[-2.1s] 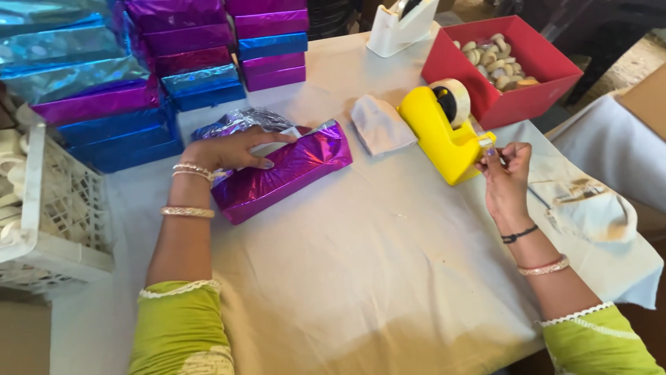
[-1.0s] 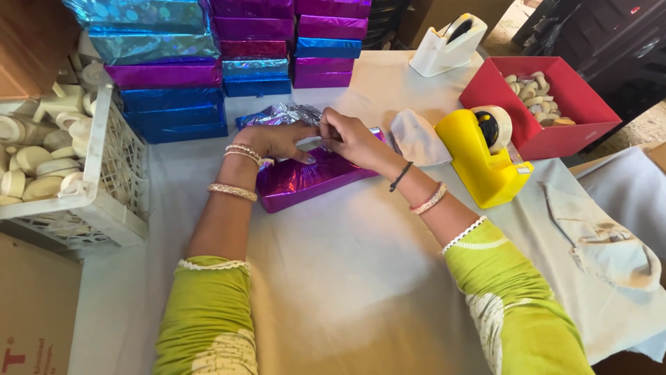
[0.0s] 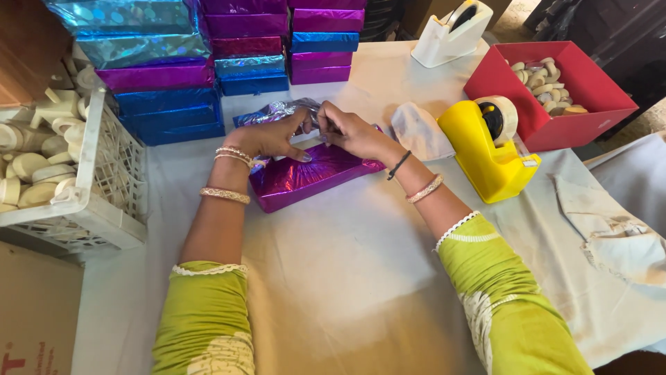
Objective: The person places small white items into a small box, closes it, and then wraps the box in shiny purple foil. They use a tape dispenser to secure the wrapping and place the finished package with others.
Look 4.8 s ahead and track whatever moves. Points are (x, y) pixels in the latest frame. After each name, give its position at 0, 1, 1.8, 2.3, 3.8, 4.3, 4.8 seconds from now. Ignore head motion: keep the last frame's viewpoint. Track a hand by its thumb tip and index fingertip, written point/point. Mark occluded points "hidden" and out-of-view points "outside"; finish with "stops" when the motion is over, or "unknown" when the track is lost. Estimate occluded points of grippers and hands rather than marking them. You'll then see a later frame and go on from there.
box wrapped in shiny purple foil: (313, 166) (313, 167) (315, 165) (313, 168) (323, 169) (327, 165) (327, 163)
left hand: (307, 163)/(307, 131) (308, 164)/(309, 135) (309, 165)/(308, 140) (289, 128)/(285, 116) (313, 129)/(306, 130) (326, 150)/(320, 151) (331, 155)/(325, 154)
right hand: (322, 138)/(327, 126) (318, 146)/(314, 129) (349, 99)/(359, 94) (321, 156)/(320, 147) (323, 155)/(325, 141) (337, 143)/(337, 100) (355, 124)/(352, 120)

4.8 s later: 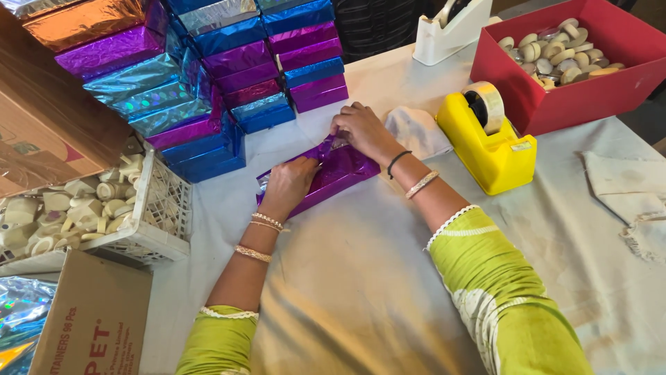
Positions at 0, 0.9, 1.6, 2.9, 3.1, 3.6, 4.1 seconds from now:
left hand: (318, 168)/(313, 168) (310, 176)/(318, 161) (296, 194)/(303, 185) (315, 202)/(316, 177) (316, 203)/(317, 178) (317, 200)/(317, 177) (318, 197)/(319, 178)
right hand: (340, 136)/(336, 133) (365, 110)/(358, 112) (338, 175)/(330, 169) (346, 183)/(334, 169) (349, 180)/(341, 170) (399, 143)/(401, 135) (533, 123)/(539, 122)

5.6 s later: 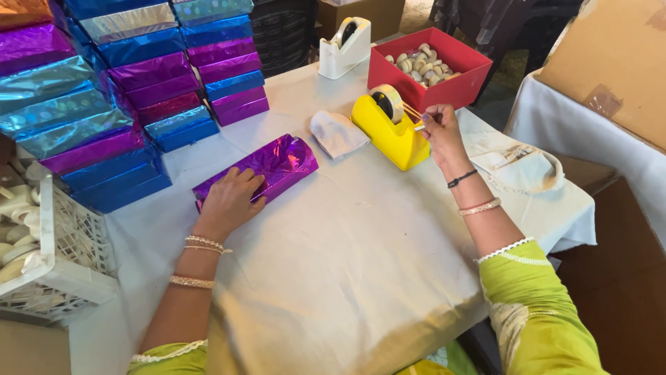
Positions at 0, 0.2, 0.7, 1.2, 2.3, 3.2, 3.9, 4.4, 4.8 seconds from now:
box wrapped in shiny purple foil: (257, 174) (257, 174) (257, 174) (259, 173) (258, 176) (258, 178) (256, 183) (248, 175) (249, 150)
left hand: (262, 199)/(259, 180) (262, 199)/(259, 181) (263, 198)/(260, 179) (266, 198)/(263, 178) (265, 201)/(259, 188) (265, 201)/(261, 181) (237, 187)/(218, 175) (251, 194)/(219, 170) (268, 184)/(236, 155)
right hand: (424, 114)/(429, 110) (425, 118)/(432, 114) (424, 131)/(433, 125) (423, 144)/(432, 140) (267, 166)/(263, 161) (286, 169)/(281, 149) (293, 190)/(308, 188) (263, 167)/(269, 160) (262, 149)/(270, 119)

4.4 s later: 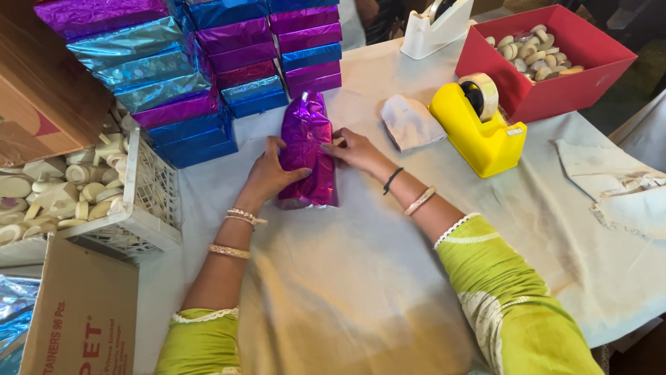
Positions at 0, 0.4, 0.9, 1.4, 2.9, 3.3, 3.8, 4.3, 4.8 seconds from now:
box wrapped in shiny purple foil: (308, 152) (315, 127) (314, 133) (312, 136) (320, 138) (320, 136) (318, 137) (312, 132) (308, 134)
left hand: (309, 172)/(282, 143) (327, 166)/(301, 131) (299, 128)/(266, 100) (307, 115)/(280, 87) (309, 117)/(290, 89) (309, 116)/(290, 88) (307, 113)/(288, 88) (302, 108)/(281, 82) (297, 108)/(275, 82)
right hand: (325, 146)/(332, 139) (328, 129)/(341, 97) (329, 144)/(328, 107) (327, 144)/(326, 112) (338, 90)/(345, 73) (324, 114)/(339, 75) (332, 97)/(342, 78) (325, 109)/(338, 82) (319, 99)/(318, 74)

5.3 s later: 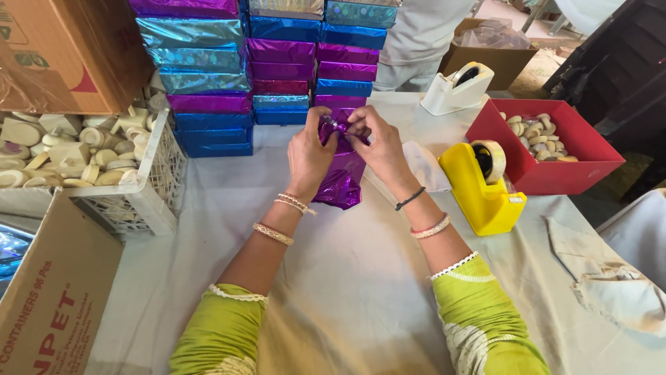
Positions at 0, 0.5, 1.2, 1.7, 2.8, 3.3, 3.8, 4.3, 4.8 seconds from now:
left hand: (336, 133)/(325, 110) (336, 133)/(325, 108) (333, 133)/(321, 104) (358, 163)/(357, 149) (339, 156)/(352, 146) (340, 156)/(350, 140) (338, 149)/(349, 115) (313, 140)/(294, 123) (323, 136)/(303, 122)
right hand: (349, 137)/(354, 119) (346, 138)/(348, 121) (352, 141)/(363, 121) (355, 137)/(368, 125) (367, 130)/(373, 119) (355, 135)/(362, 123) (350, 145)/(352, 130) (351, 161)/(334, 146) (349, 160)/(325, 143)

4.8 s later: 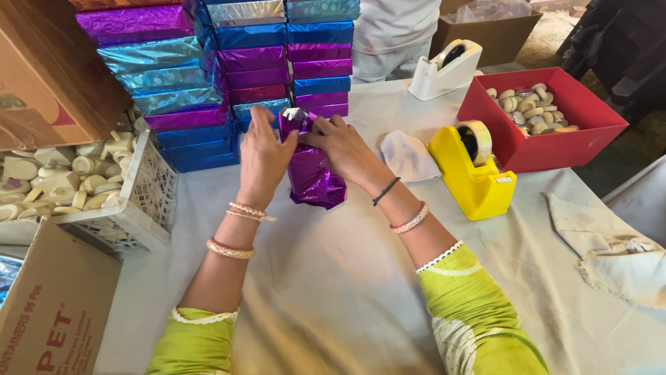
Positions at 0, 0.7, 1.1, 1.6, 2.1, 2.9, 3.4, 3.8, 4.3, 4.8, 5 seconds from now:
left hand: (294, 132)/(272, 120) (290, 136)/(291, 132) (299, 140)/(298, 139) (297, 146)/(304, 143) (293, 146)/(305, 138) (300, 140)/(307, 123) (289, 128)/(285, 103) (301, 128)/(291, 106) (305, 128)/(299, 117) stops
right hand: (325, 153)/(298, 139) (324, 150)/(298, 140) (324, 151)/(306, 138) (327, 139)/(310, 121) (328, 137)/(310, 119) (324, 129)/(333, 110) (320, 129)/(329, 109) (322, 126)/(325, 107) (325, 127)/(322, 110) (326, 125)/(323, 117) (326, 125)/(325, 117)

